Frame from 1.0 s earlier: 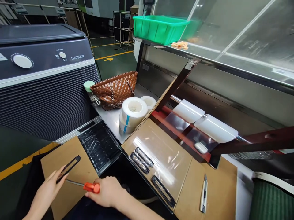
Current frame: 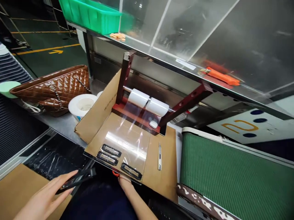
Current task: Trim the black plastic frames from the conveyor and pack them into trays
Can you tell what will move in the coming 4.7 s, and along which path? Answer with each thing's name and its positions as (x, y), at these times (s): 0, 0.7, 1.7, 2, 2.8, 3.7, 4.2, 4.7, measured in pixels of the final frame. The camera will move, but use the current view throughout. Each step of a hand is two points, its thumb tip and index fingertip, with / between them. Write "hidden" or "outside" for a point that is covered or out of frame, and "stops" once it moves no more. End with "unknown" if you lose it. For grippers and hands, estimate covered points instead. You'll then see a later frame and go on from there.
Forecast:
black plastic frame: (76, 181) (178, 193) (170, 180) (142, 165) (133, 162) stops
white utility knife: (159, 157) (159, 157) (159, 157) (159, 157) (159, 157) (159, 157) (161, 152) (135, 167)
left hand: (76, 186)/(80, 170) (162, 193)/(161, 173) (154, 166)/(155, 152) (134, 144)/(132, 141) (135, 151)/(130, 152) (124, 148)/(122, 144) (121, 163)/(120, 160) (121, 162)/(125, 155)
right hand: (115, 173)/(112, 165) (198, 219)/(204, 203) (185, 201)/(176, 195) (148, 175)/(150, 167) (138, 169)/(140, 161) (136, 178)/(138, 170) (162, 157)/(161, 153) (142, 173)/(139, 166)

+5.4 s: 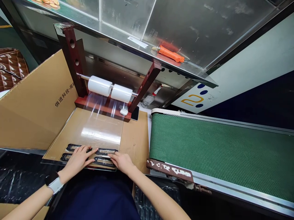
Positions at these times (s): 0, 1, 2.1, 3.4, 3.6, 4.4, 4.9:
black plastic frame: (104, 161) (104, 161) (108, 186) (168, 218) (185, 219) outside (147, 170)
white utility knife: (106, 156) (132, 143) (135, 150) stops
piece of clear protective film: hidden hidden (108, 186) (167, 219) (170, 219) (175, 211) (127, 183)
left hand: (94, 157)/(98, 149) (93, 158)/(96, 148) (104, 185)/(109, 174) (160, 200)/(160, 186) (161, 197)/(161, 185) (171, 194)/(170, 181) (120, 187)/(126, 171)
right hand: (111, 159)/(108, 155) (130, 157)/(128, 148) (109, 205)/(117, 189) outside/(170, 218) outside outside (153, 191)/(151, 174)

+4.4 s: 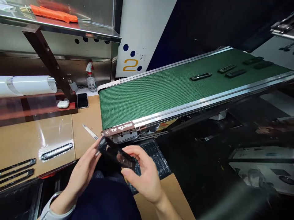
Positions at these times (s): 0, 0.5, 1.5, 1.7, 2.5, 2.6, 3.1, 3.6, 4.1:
black plastic frame: (117, 155) (14, 137) outside outside outside outside outside outside outside
piece of clear protective film: (105, 155) (32, 163) outside outside outside outside outside outside outside
left hand: (95, 146)/(101, 137) (18, 172)/(31, 155) outside outside outside outside outside outside outside
right hand: (123, 166)/(124, 151) (19, 152)/(24, 140) outside outside outside outside outside outside outside

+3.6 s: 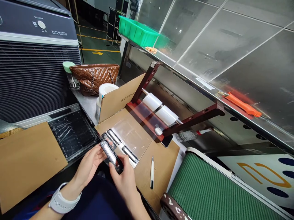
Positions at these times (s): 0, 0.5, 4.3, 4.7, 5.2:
black plastic frame: (112, 156) (110, 157) outside hidden hidden
white utility knife: (152, 173) (152, 173) (152, 173) (152, 173) (152, 167)
right hand: (112, 164)/(115, 157) (111, 169)/(116, 159) (125, 209)/(125, 209) (115, 149)/(116, 142) (150, 175)/(153, 170)

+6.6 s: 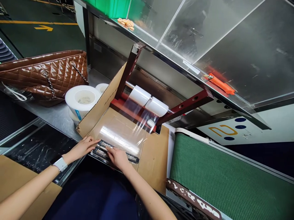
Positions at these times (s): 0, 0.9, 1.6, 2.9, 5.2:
black plastic frame: (101, 153) (101, 153) (103, 154) (70, 186) (83, 149)
white utility knife: (106, 151) (122, 160) (151, 166) stops
left hand: (94, 146)/(100, 140) (94, 146)/(100, 140) (89, 159)/(90, 160) (69, 191)/(72, 185) (55, 182)/(59, 185)
right hand: (108, 152)/(106, 148) (126, 162)/(122, 158) (114, 163)/(114, 154) (65, 189)/(69, 174) (77, 155)/(80, 151)

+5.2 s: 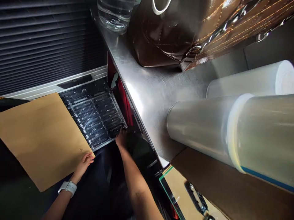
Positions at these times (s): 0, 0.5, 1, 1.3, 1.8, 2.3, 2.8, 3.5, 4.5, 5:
black plastic frame: (197, 197) (197, 197) (196, 196) (195, 196) outside outside outside outside outside (200, 217)
left hand: (92, 153)/(93, 153) (90, 158)/(89, 158) (112, 179)/(109, 173) outside/(159, 200) outside outside outside outside outside (187, 211)/(192, 211)
right hand: (115, 133)/(118, 129) (117, 137)/(116, 132) outside/(185, 216) (201, 215)/(212, 201) outside outside outside outside outside outside

